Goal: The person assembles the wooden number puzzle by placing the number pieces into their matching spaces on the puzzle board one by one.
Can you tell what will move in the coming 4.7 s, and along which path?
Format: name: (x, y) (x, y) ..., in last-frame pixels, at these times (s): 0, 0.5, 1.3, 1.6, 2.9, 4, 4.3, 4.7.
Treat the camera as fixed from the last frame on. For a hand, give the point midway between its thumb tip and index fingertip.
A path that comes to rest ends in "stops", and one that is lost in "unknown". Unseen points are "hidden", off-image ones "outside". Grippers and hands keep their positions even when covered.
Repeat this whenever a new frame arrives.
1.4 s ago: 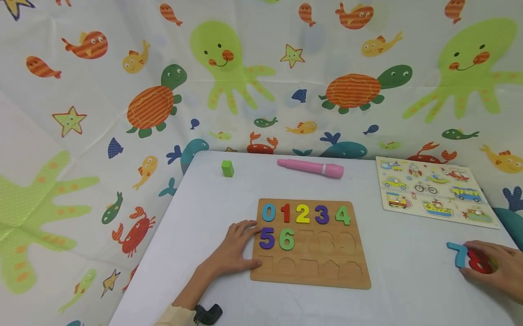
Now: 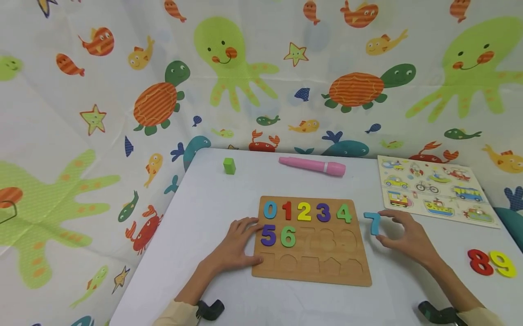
blue wooden number 7: (373, 222) (336, 225) (312, 236) stops
right hand: (374, 226) (337, 231) (312, 240) stops

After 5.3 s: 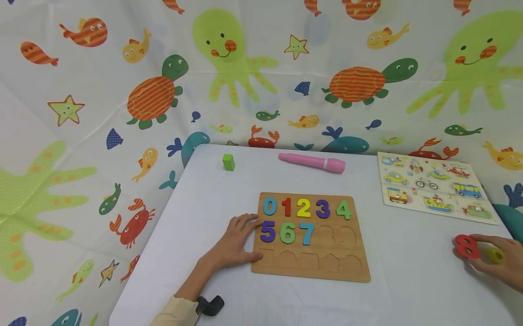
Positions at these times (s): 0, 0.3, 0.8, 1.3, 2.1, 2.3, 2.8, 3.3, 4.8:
red wooden number 8: (467, 246) (451, 239) (409, 226) (369, 223) (333, 233) (329, 235) stops
right hand: (471, 251) (452, 242) (409, 230) (369, 226) (332, 236) (327, 238) stops

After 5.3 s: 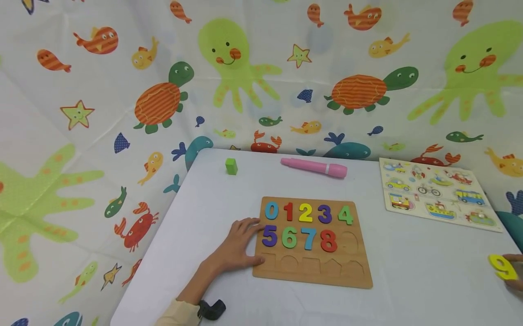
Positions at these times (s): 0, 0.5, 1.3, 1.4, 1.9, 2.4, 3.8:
yellow wooden number 9: hidden (487, 258) (394, 233) (386, 234) (361, 240) (356, 240) (351, 241)

